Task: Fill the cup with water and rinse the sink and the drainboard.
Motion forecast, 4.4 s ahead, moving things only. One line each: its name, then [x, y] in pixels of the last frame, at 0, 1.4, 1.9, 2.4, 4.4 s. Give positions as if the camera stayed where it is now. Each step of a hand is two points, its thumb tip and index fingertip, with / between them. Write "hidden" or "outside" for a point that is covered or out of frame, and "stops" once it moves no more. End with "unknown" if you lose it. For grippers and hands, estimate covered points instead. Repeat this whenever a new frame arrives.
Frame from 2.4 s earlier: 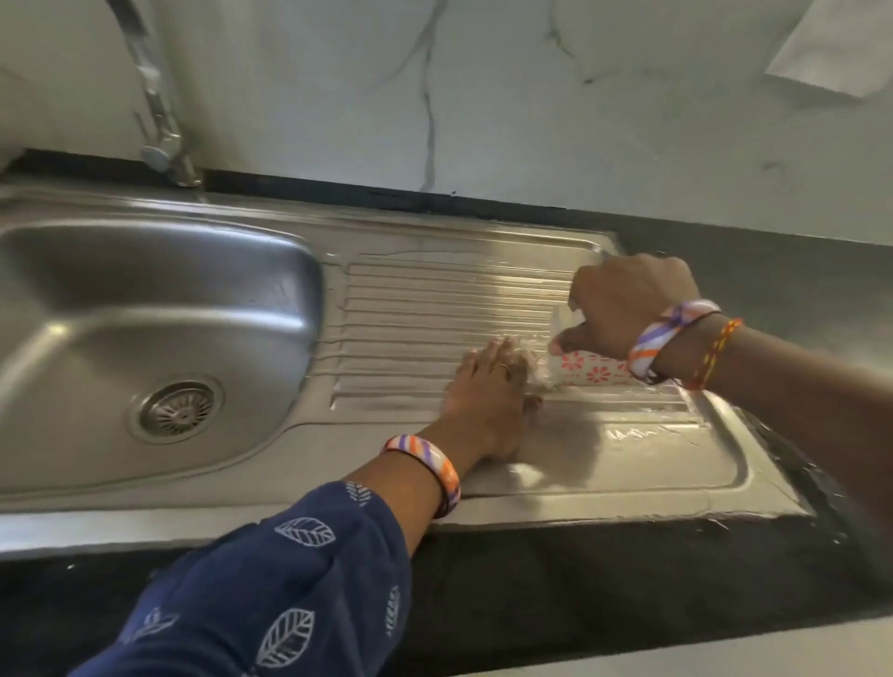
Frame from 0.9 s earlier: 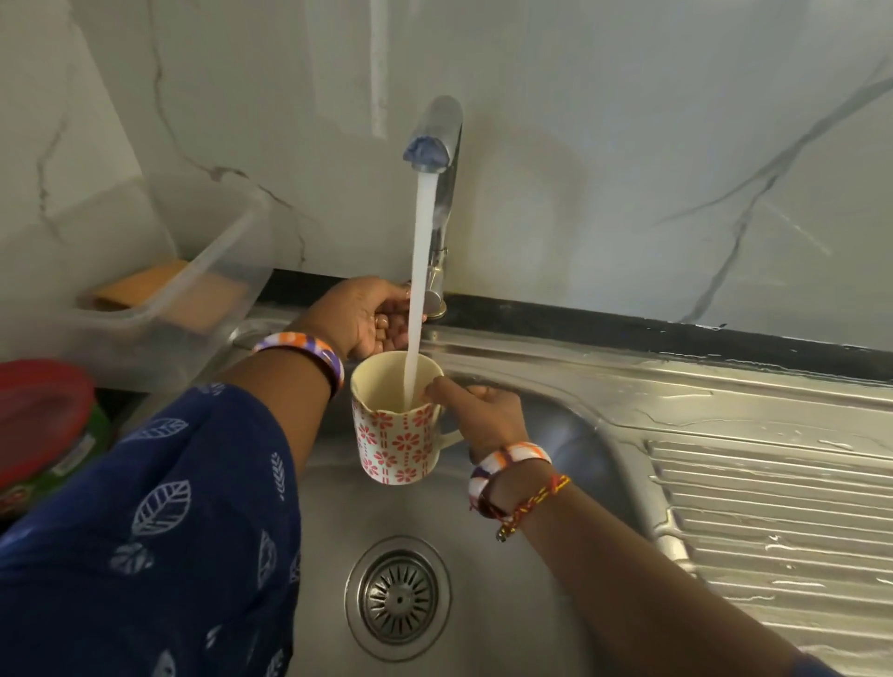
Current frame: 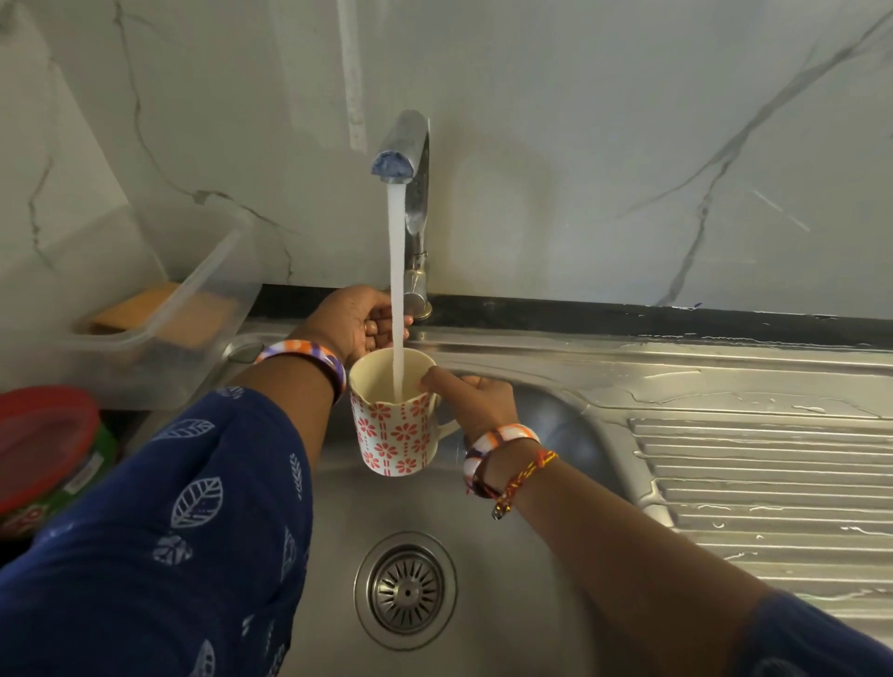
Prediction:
white mug with red flowers: [395, 415] [396, 425] [401, 426] [401, 432] outside
chrome faucet lever: [389, 306] [388, 312] [389, 309] [388, 311] [405, 296]
left hand: [400, 296]/[408, 314] [397, 298]/[409, 322] [398, 299]/[400, 317] [397, 298]/[397, 314] outside
right hand: [419, 376]/[423, 389] [421, 390]/[427, 411] [426, 391]/[437, 411] [426, 396]/[440, 418] outside

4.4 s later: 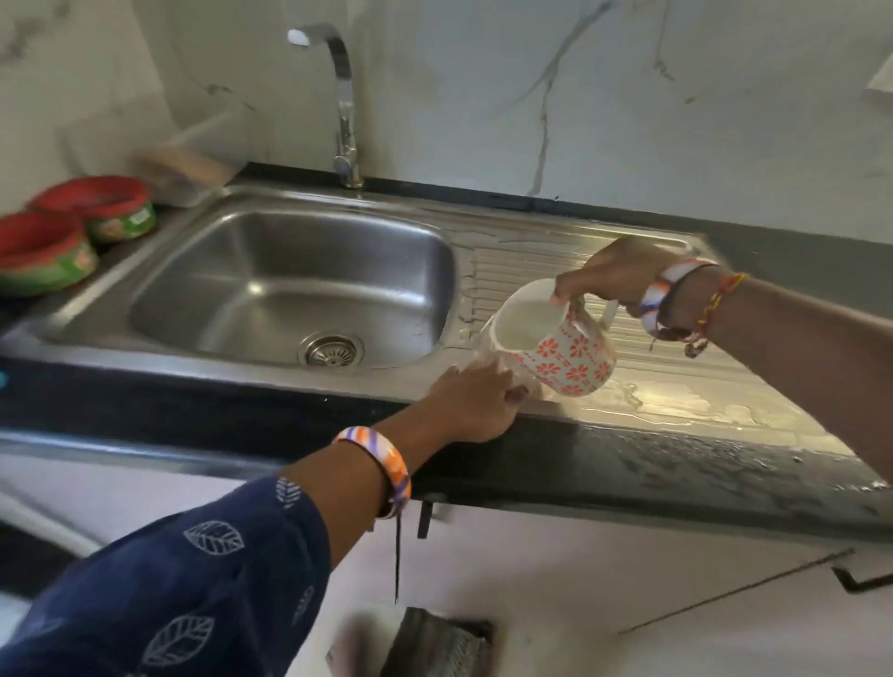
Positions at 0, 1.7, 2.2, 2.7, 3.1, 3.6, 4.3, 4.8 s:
white mug with red flowers: [554, 339] [165, 242] [219, 239] [312, 186] [425, 197] [385, 167] [362, 204] [329, 198]
chrome faucet lever: [339, 155] [339, 155] [339, 155] [339, 155] [339, 155] [339, 155] [346, 154] [328, 169]
left hand: [517, 389]/[510, 383] [116, 312]/[115, 293] [187, 259]/[194, 248] [243, 219]/[245, 224] [351, 235]/[347, 242] [355, 212]/[357, 218] [359, 138]/[342, 148] [327, 167]/[324, 171]
right hand: [533, 293]/[563, 300] [151, 203]/[157, 196] [199, 196]/[203, 191] [310, 146]/[313, 147] [401, 168]/[427, 174] [367, 148]/[378, 138] [371, 171]/[379, 180] [345, 179]/[351, 185]

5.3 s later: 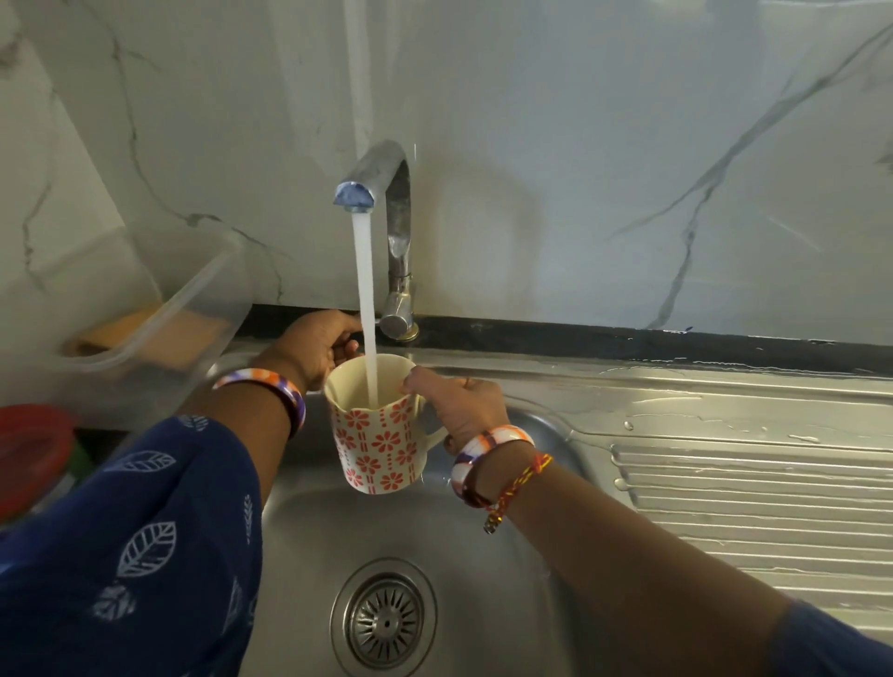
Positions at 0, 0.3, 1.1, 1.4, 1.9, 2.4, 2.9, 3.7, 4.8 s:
white mug with red flowers: [377, 426] [382, 428] [377, 432] [379, 436] [377, 439] [373, 438] [375, 437] [383, 440] [539, 401]
chrome faucet lever: [364, 331] [365, 326] [365, 327] [366, 327] [365, 327] [366, 326] [366, 325] [378, 309] [394, 316]
left hand: [369, 322]/[367, 332] [370, 322]/[367, 335] [371, 323]/[368, 334] [370, 324]/[366, 337] [369, 321]/[364, 336] [371, 322]/[373, 339] [370, 322]/[375, 335] [380, 299]/[375, 311] [506, 375]/[487, 369]
right hand: [400, 378]/[421, 395] [401, 375]/[417, 391] [393, 378]/[408, 394] [396, 383]/[411, 400] [393, 388]/[407, 404] [394, 391]/[411, 406] [399, 397]/[413, 411] [405, 398]/[417, 412] [512, 335]/[547, 356]

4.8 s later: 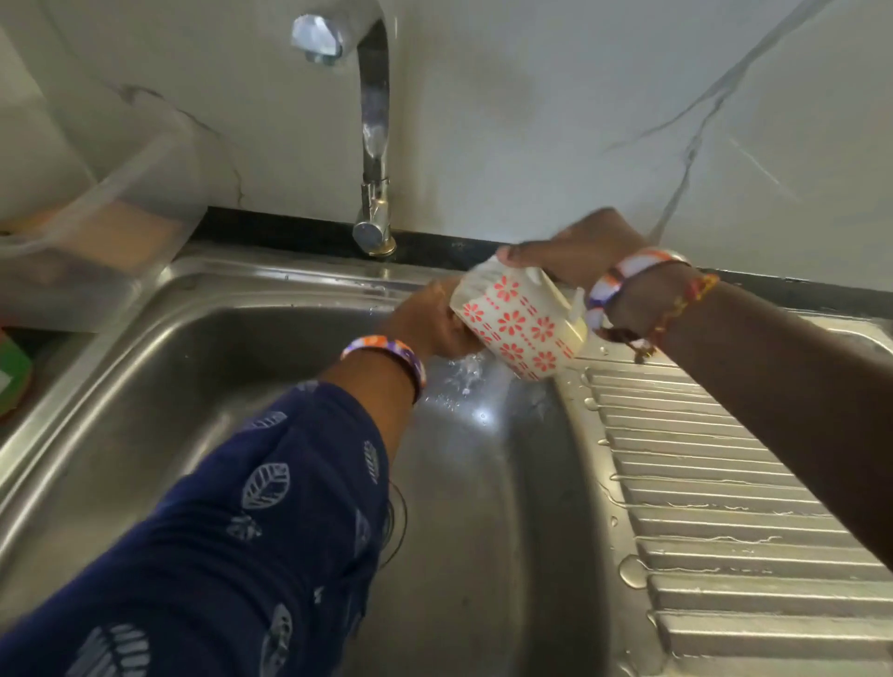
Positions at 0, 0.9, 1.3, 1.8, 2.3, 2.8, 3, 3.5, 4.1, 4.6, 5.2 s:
white mug with red flowers: [518, 318] [530, 299] [512, 298] [61, 420] outside [743, 513] [636, 374] [519, 261] [286, 336] [258, 189] [264, 188]
left hand: [484, 295]/[465, 290] [461, 319]/[473, 325] unknown
right hand: [495, 245]/[529, 272] [523, 200]/[538, 229] [443, 229]/[486, 239] outside/[18, 321] outside/[231, 637] [634, 497]/[705, 461] [589, 357]/[604, 311] [496, 299]/[505, 279] [319, 248]/[323, 295] [300, 199]/[290, 209] [286, 215]/[267, 222]

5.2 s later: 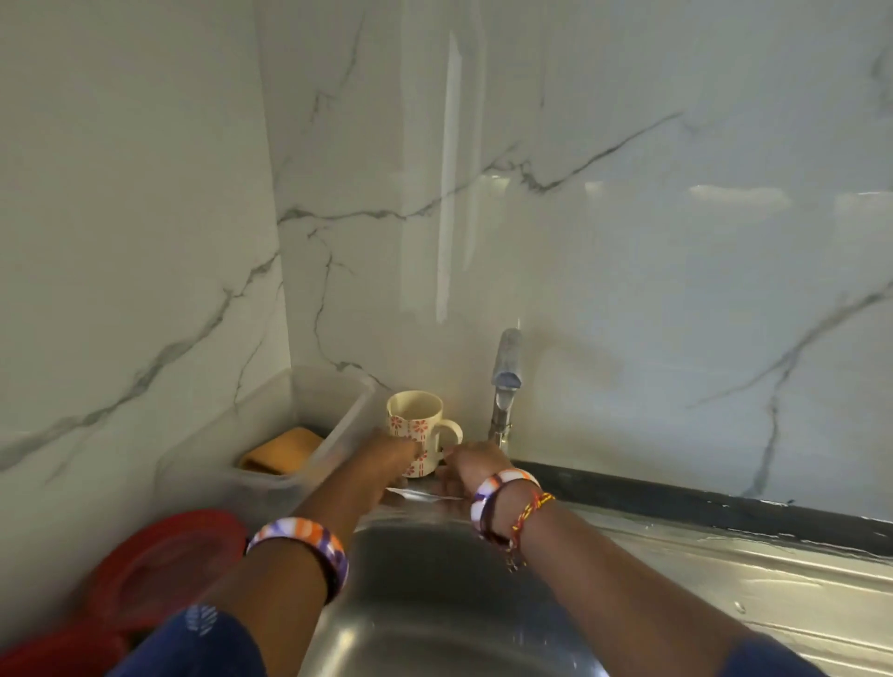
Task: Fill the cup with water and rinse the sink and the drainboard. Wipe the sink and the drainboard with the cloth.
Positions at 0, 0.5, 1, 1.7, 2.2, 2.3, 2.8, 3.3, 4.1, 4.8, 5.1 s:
orange cloth: [286, 454] [286, 454] [286, 454] [294, 451] [293, 438] [283, 416] [476, 407] [724, 509] [698, 560] [429, 502] [370, 475]
left hand: [419, 446]/[413, 455] [424, 596]/[399, 645] outside [213, 482]/[209, 458] [215, 432]/[216, 444] [222, 442]/[218, 421] [442, 444]/[332, 265] [719, 492]/[647, 474] [777, 585]/[736, 565] [323, 626]/[317, 571] [287, 608]/[287, 559]
right hand: [442, 455]/[426, 459] [462, 583]/[474, 666] outside [271, 449]/[261, 451] [278, 433]/[293, 429] [269, 403]/[281, 390] [504, 410]/[430, 353] outside unknown

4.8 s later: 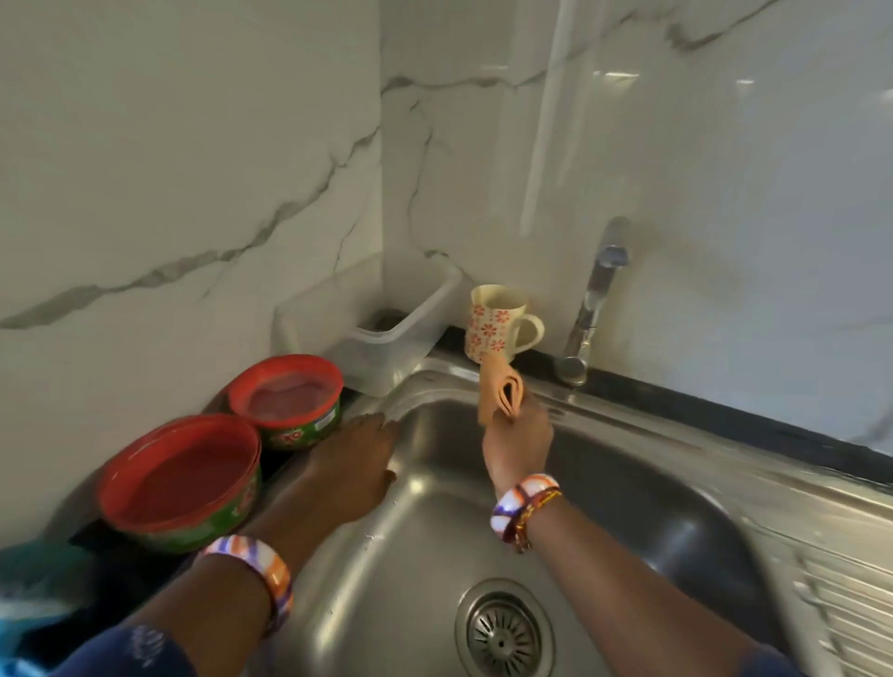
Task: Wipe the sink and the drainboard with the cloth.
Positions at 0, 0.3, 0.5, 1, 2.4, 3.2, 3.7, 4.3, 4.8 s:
orange cloth: [500, 388] [443, 358] [435, 364] [491, 399] [588, 427] [719, 505] outside outside outside
left hand: [402, 460]/[399, 419] [372, 445]/[373, 409] [369, 437]/[372, 408] [372, 437]/[374, 418] [375, 430]/[379, 416] [444, 471]/[435, 424] outside/[763, 558] outside/[807, 634] outside/[787, 625]
right hand: [507, 407]/[509, 383] [449, 378]/[453, 342] [434, 384]/[429, 354] [497, 433]/[497, 391] [626, 496]/[617, 448] [753, 513]/[720, 500] outside unknown

